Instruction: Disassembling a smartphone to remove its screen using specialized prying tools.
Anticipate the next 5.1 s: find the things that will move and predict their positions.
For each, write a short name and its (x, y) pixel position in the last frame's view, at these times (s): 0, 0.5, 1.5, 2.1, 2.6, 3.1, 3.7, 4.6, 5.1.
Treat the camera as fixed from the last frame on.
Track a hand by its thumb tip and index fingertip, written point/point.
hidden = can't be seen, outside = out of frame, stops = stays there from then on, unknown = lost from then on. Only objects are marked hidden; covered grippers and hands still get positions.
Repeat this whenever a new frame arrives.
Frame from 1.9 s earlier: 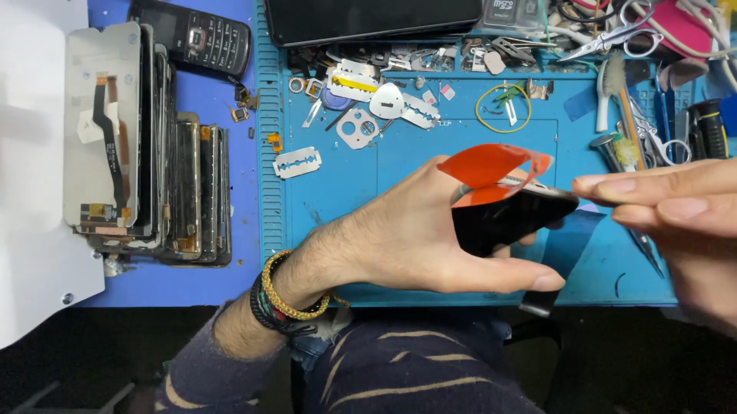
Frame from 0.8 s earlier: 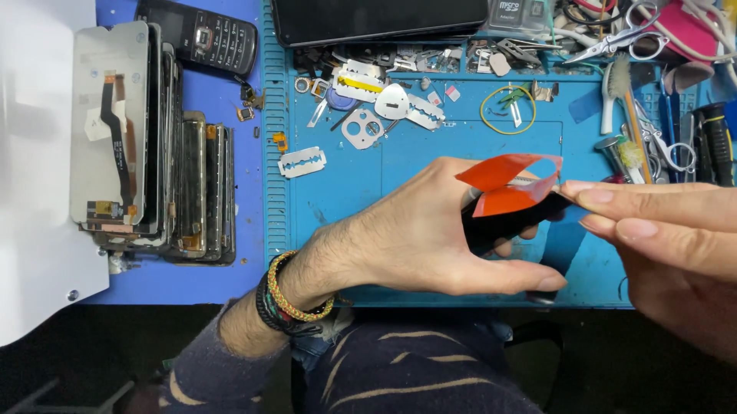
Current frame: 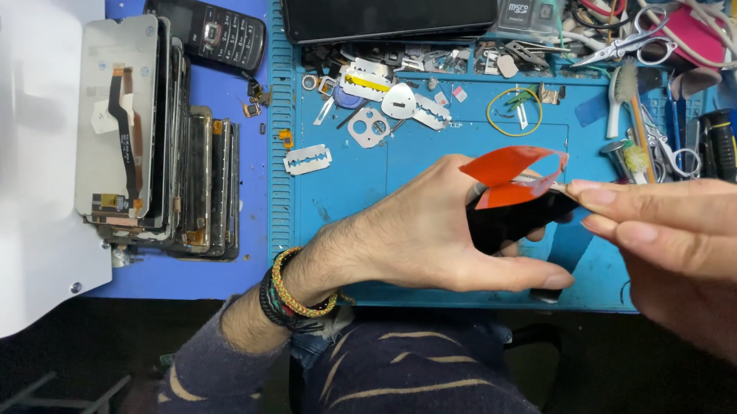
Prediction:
black smartphone with silver frame: (511, 222) (513, 219) (509, 210) (524, 219) (527, 231) (529, 226) (510, 214) (511, 214) (514, 226)
thin metal prying tool: (599, 212) (618, 204) (606, 204) outside outside outside outside (717, 254) (626, 222)
orange plastic film: (511, 170) (500, 156) (498, 150) (506, 151) (509, 161) (507, 157) (482, 145) (483, 146) (487, 191)
left hand: (552, 293)/(571, 170) (546, 292)/(554, 168) (537, 285)/(544, 170) (571, 310)/(546, 241) (574, 323)/(539, 254) (576, 314)/(556, 240) (552, 295)/(557, 215) (552, 298)/(556, 212) (554, 313)/(542, 238)
right hand: (634, 219)/(598, 206) (612, 217)/(583, 203) (626, 235)/(637, 208) (612, 210)/(620, 205) (642, 219)/(683, 218) (648, 216)/(699, 213) (629, 191)/(679, 185) (620, 204)/(641, 217) (625, 229)/(653, 220)

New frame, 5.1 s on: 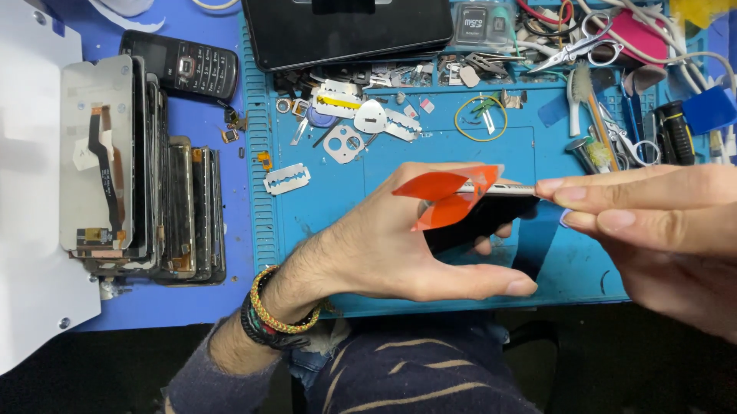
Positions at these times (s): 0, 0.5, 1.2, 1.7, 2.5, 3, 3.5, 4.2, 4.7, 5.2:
thin metal prying tool: (582, 209) (572, 210) (687, 252) (712, 218) (691, 208) (681, 200) (691, 207) (691, 185) (685, 200) (689, 205)
orange plastic film: (447, 191) (445, 195) (441, 174) (441, 171) (429, 168) (429, 172) (435, 165) (438, 179) (425, 184) (417, 178)
left hand: (518, 299)/(502, 230) (513, 299)/(494, 228) (515, 299)/(503, 241) (516, 308)/(503, 247) (515, 292)/(500, 238) (510, 294)/(496, 237) (509, 290)/(503, 234) (506, 303)/(495, 249) (504, 293)/(497, 241) (500, 284)/(514, 213)
right hand: (583, 217)/(603, 205) (601, 228)/(571, 208) (586, 214)/(609, 200) (586, 207)/(620, 202) (577, 191)/(619, 184) (573, 187)/(626, 168) (581, 195)/(617, 193) (581, 194)/(610, 200) (575, 191)/(609, 195) (614, 185)/(644, 179)

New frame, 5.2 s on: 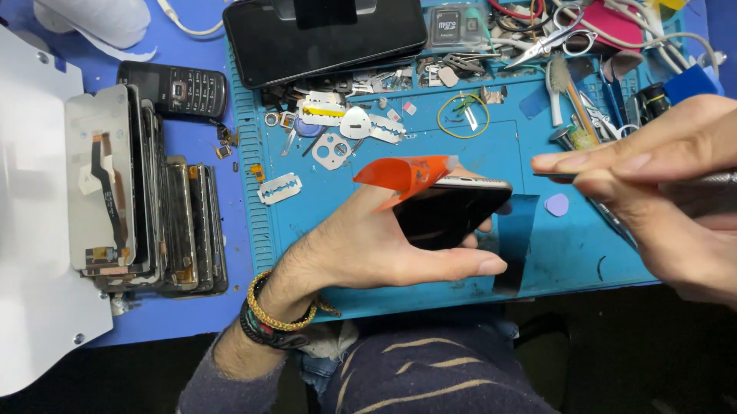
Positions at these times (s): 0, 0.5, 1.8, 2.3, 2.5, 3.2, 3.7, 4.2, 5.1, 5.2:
thin metal prying tool: (668, 181) (647, 206) (639, 227) (645, 208) (646, 221) (645, 236) (654, 286) (641, 329) (653, 215) (656, 214)
orange plastic film: (402, 176) (400, 179) (414, 198) (415, 186) (416, 188) (421, 193) (424, 190) (428, 196) (421, 201) (420, 202)
left hand: (491, 274)/(501, 203) (491, 275)/(494, 208) (494, 282)/(469, 183) (489, 279)/(474, 226) (489, 283)/(473, 228) (492, 288)/(482, 217) (491, 285)/(483, 221) (492, 289)/(482, 226) (490, 281)/(482, 209) (491, 281)/(485, 206)
right hand: (594, 167)/(622, 158) (556, 180)/(577, 196) (563, 209)/(559, 193) (553, 189)/(551, 195) (556, 199)/(558, 198) (554, 207)/(553, 194) (581, 220)/(546, 191) (564, 246)/(533, 196) (551, 201)/(566, 197) (551, 195)/(556, 200)

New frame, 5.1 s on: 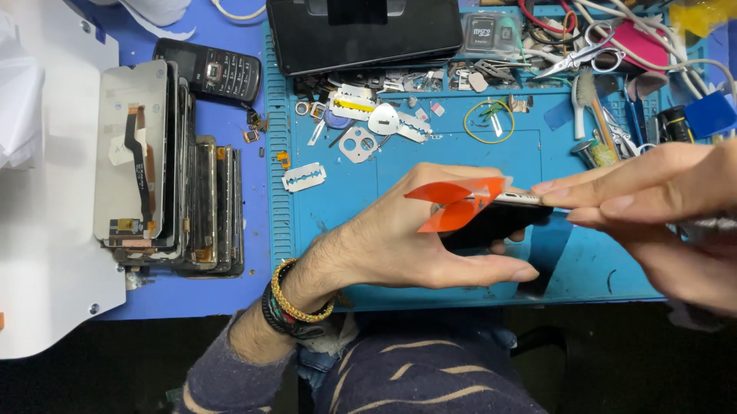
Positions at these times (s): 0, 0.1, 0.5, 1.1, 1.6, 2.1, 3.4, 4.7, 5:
black smartphone with silver frame: (488, 224) (489, 225) (486, 221) (467, 238) (441, 243) (465, 240) (468, 229) (484, 207) (483, 212)
thin metal prying tool: (685, 231) (686, 232) (683, 247) (677, 275) (681, 267) (727, 282) (697, 329) hidden hidden
orange plastic film: (455, 199) (453, 199) (433, 212) (416, 220) (409, 209) (393, 194) (391, 177) (406, 153) (407, 155)
left hand: (518, 283)/(516, 211) (518, 283)/(520, 209) (523, 272)/(526, 221) (425, 276)/(392, 257) (470, 250)/(494, 243) (512, 228)/(506, 215) (527, 219)/(508, 225) (553, 191)/(512, 207) (554, 194)/(513, 210)
right hand: (580, 211)/(598, 208) (579, 206)/(585, 211) (612, 214)/(585, 207) (573, 235)/(583, 228) (560, 220)/(578, 226) (559, 242)/(589, 228) (553, 253)/(596, 256) outside outside

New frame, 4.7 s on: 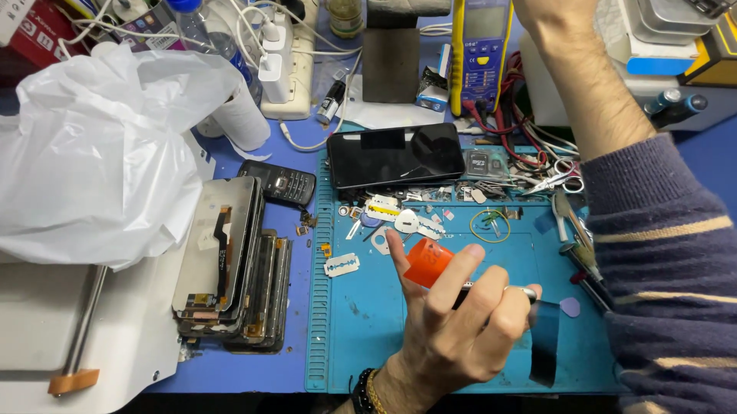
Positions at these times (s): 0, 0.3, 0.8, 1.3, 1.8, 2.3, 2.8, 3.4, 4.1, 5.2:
thin metal prying tool: hidden hidden hidden (656, 203) (642, 321) (638, 336) (635, 338) (634, 364) (629, 339) (599, 325)
left hand: (537, 289)/(509, 301) (538, 291)/(510, 303) (540, 295)/(513, 309) (534, 297)/(513, 310) (534, 296)/(515, 303) (521, 293)/(519, 299) (523, 291)/(519, 303) (524, 294)/(516, 299) (520, 290)/(512, 296) (536, 303)/(519, 303)
right hand: outside/(553, 4) (553, 40)/(537, 69) outside/(580, 28) (711, 145)/(648, 171) (660, 320)/(644, 303) (618, 325)/(591, 312) (626, 328)/(589, 315) (651, 367)/(585, 322) (621, 335)/(590, 316) (597, 324)/(585, 318)

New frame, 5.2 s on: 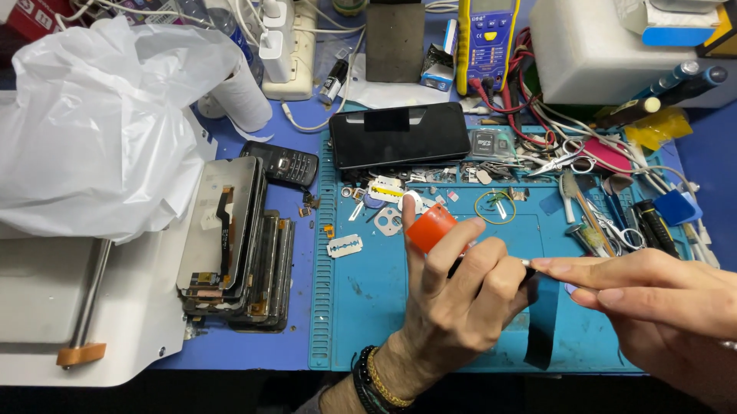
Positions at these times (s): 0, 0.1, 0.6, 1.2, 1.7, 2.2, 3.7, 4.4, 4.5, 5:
black smartphone with silver frame: (486, 271) (486, 273) (485, 265) (482, 267) (483, 267) (481, 265) (484, 264) (477, 259) (477, 261) (483, 265)
thin metal prying tool: (593, 291) (593, 290) (582, 289) (627, 280) (625, 300) (620, 321) (711, 346) (605, 281) (606, 284) (622, 290)
left hand: (529, 267)/(511, 266) (528, 266)/(511, 266) (523, 260)/(509, 265) (526, 265)/(501, 261) (517, 257)/(501, 260) (515, 253)/(505, 261) (533, 263)/(514, 262) (518, 254)/(509, 254) (517, 254)/(507, 255) (533, 266)/(514, 255)
right hand: (590, 290)/(579, 285) (583, 286)/(572, 272) (589, 289)/(599, 290) (598, 279)/(611, 268) (622, 302)/(571, 282) (638, 331)/(583, 286) (588, 308)/(570, 292) (620, 288)/(575, 266) (629, 293)/(569, 272) (622, 301)/(580, 277)

